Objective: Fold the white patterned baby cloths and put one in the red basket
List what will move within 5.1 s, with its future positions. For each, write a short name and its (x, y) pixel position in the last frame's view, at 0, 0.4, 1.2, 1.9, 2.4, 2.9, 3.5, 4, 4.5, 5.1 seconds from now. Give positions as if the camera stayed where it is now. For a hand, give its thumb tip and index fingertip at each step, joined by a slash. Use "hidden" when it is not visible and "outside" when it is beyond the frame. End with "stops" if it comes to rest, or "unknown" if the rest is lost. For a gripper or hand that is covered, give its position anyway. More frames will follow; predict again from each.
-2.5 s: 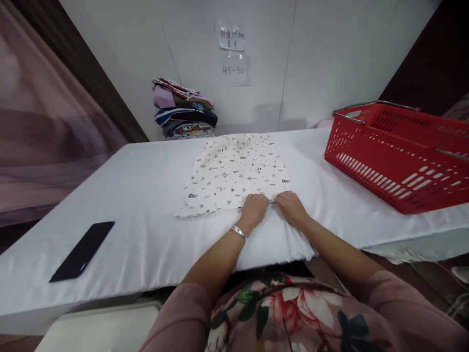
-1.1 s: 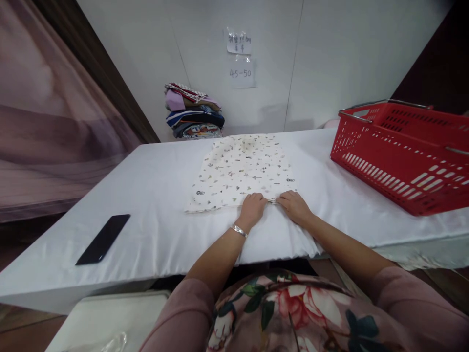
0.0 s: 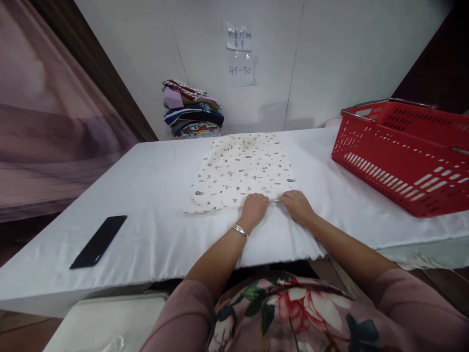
left hand: (265, 203)/(266, 204) (270, 204)/(272, 205) (271, 203)/(274, 204) (258, 208)/(259, 209) (244, 206)/(246, 205) (236, 208)/(242, 204) (208, 212)/(216, 205) (190, 214)/(199, 206) (192, 214)/(197, 209) (195, 205)/(191, 202)

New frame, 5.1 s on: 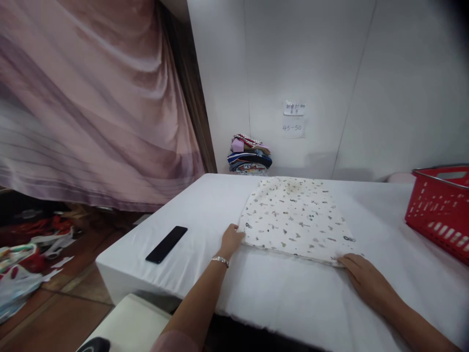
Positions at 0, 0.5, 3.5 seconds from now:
left hand: (242, 234)/(238, 230) (240, 253)/(238, 239) (258, 191)/(252, 191)

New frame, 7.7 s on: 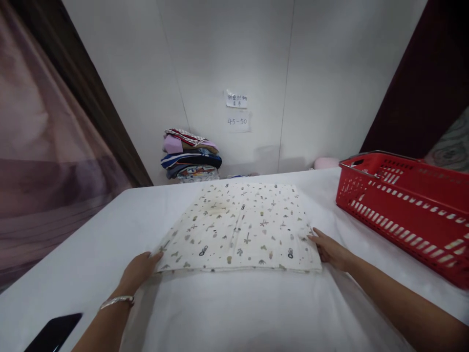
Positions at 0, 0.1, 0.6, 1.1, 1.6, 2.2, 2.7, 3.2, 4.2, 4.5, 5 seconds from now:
white patterned baby cloth: (243, 225) (243, 224) (253, 227) (254, 233) (257, 235) stops
right hand: (306, 235)/(313, 228) (307, 240)/(312, 231) (325, 231)/(333, 222) (336, 252)/(338, 236) (312, 269)/(304, 263) (293, 267)/(288, 269) (292, 267)/(287, 269) (291, 268)/(286, 269) (289, 272)/(282, 270) stops

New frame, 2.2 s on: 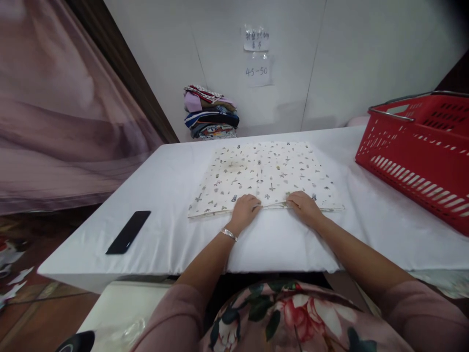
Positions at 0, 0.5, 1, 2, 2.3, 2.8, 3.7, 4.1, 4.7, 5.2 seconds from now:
right hand: (289, 201)/(286, 204) (289, 201)/(285, 203) (288, 202)/(283, 204) (285, 204)/(280, 204) (285, 204)/(281, 205) (285, 204)/(282, 205) (284, 209)/(279, 206) (285, 206)/(281, 205) (275, 202)/(272, 202) (275, 203)/(271, 202)

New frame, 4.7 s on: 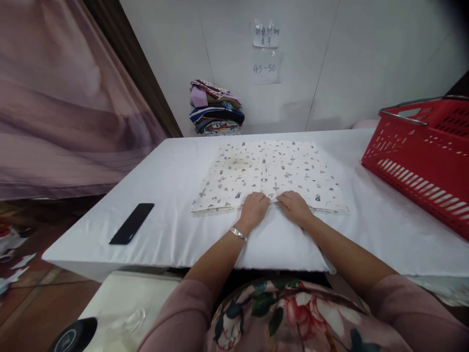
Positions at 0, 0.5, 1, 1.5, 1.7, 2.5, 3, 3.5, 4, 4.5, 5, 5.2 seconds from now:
left hand: (269, 204)/(268, 205) (270, 206)/(270, 210) (272, 210)/(270, 213) (238, 212)/(240, 210) (221, 210)/(223, 208) (225, 205)/(228, 204) (221, 207)/(229, 206) (231, 205)/(234, 206) (231, 207)/(234, 207) (250, 206)/(252, 207) stops

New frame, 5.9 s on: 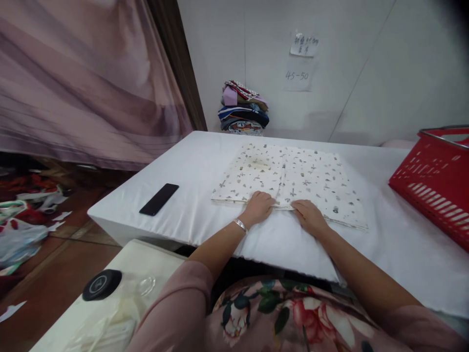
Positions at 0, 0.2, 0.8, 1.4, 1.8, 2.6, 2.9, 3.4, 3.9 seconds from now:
left hand: (271, 206)/(274, 205) (274, 206)/(276, 207) (275, 208)/(277, 206) (267, 206)/(267, 203) (236, 195)/(238, 194) (246, 204)/(250, 200) (246, 203)/(249, 202) (252, 205)/(253, 203) (253, 203)/(252, 205)
right hand: (294, 210)/(289, 206) (294, 209)/(289, 206) (294, 210)/(289, 207) (282, 207)/(277, 205) stops

